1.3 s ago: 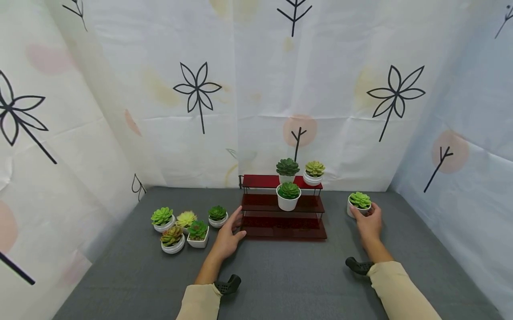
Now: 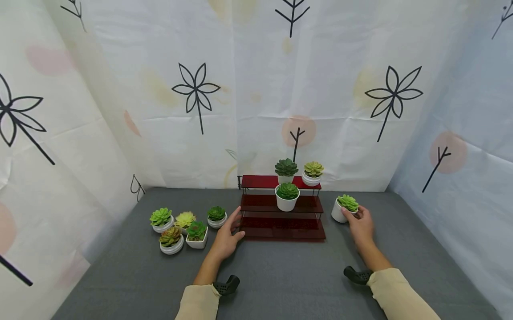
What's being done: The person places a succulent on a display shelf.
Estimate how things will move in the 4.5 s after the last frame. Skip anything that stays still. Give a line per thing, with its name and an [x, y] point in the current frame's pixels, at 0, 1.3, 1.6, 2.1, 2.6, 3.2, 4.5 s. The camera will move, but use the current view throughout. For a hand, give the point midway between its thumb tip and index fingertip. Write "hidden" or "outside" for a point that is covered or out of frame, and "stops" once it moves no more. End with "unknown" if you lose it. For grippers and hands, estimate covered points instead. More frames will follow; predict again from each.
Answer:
bright green succulent in tall round white pot: [344, 208] [322, 196] [317, 197] [314, 197] stops
right hand: [351, 207] [326, 196] [322, 196] [319, 197] [317, 197] [321, 205] [320, 217]

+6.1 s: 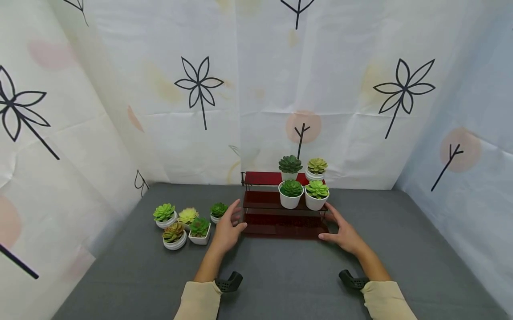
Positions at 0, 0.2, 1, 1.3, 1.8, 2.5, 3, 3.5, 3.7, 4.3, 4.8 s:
reddish-yellow succulent in ribbed white pot: [174, 236] [174, 236] [174, 236] [174, 236] [174, 236] [174, 236] [175, 237] [174, 236] [174, 237] [166, 234] [161, 223]
left hand: [242, 212] [243, 210] [207, 193] [182, 196] [155, 217] [166, 235] [171, 238] [173, 238] [172, 238] [165, 234] [157, 225]

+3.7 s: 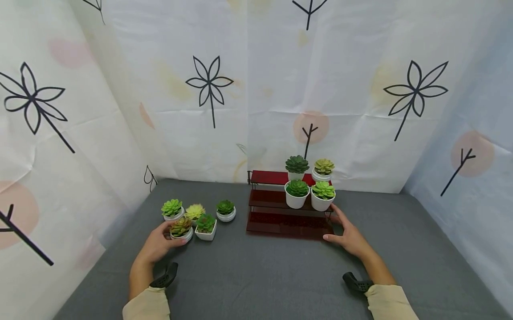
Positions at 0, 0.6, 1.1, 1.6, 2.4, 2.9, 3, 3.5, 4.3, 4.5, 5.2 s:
reddish-yellow succulent in ribbed white pot: [181, 231] [174, 228] [169, 217] [175, 209] [201, 196] [218, 187] [223, 186] [240, 182] [259, 172] [261, 173] [268, 169]
left hand: [179, 233] [172, 228] [165, 220] [171, 209] [198, 197] [215, 188] [220, 188] [237, 183] [257, 172] [257, 173] [263, 170]

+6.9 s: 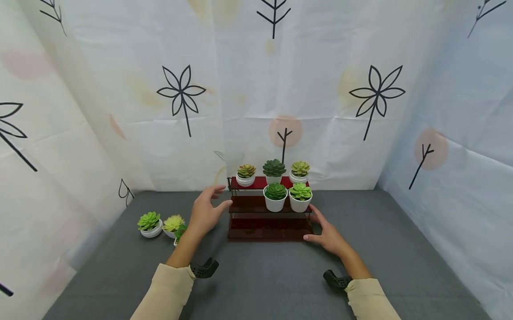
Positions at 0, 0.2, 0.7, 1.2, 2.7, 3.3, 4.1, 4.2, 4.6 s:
green succulent in square white pot: [180, 236] [180, 236] [180, 236] [180, 236] [186, 236] [186, 237] [190, 238] [192, 239] [202, 237]
left hand: [226, 194] [220, 204] [211, 220] [197, 227] [176, 240] [180, 242] [183, 243] [185, 243] [193, 239]

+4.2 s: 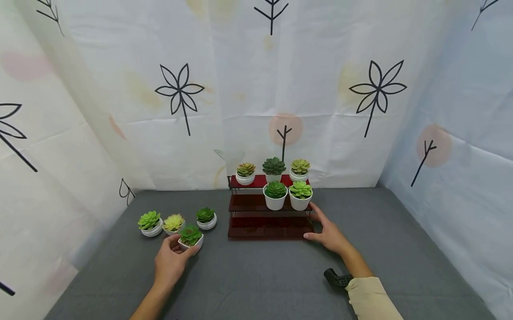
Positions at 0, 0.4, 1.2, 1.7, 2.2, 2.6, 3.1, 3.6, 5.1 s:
green succulent in square white pot: [191, 238] [200, 236] [218, 225] [224, 213] [230, 204] [236, 202] [239, 199] [241, 197] [243, 196]
left hand: [185, 242] [193, 238] [212, 225] [217, 214] [224, 205] [230, 201] [233, 200] [235, 201] [227, 205]

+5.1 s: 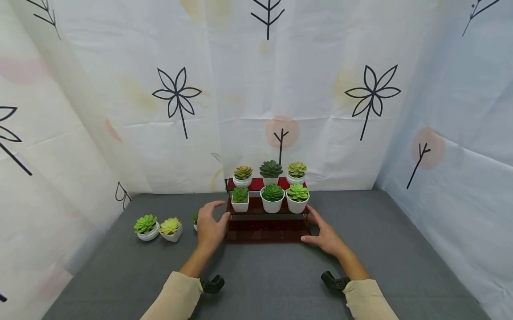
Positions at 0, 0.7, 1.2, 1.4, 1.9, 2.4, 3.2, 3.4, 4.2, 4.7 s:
small dark green succulent in low round white pot: [197, 222] [197, 222] [197, 222] [197, 222] [202, 222] [202, 222] [203, 223] [204, 223] [209, 224] [214, 224]
left hand: [224, 208] [210, 217] [201, 217] [200, 216] [201, 215] [200, 218] [201, 222] [202, 222] [208, 223] [213, 224]

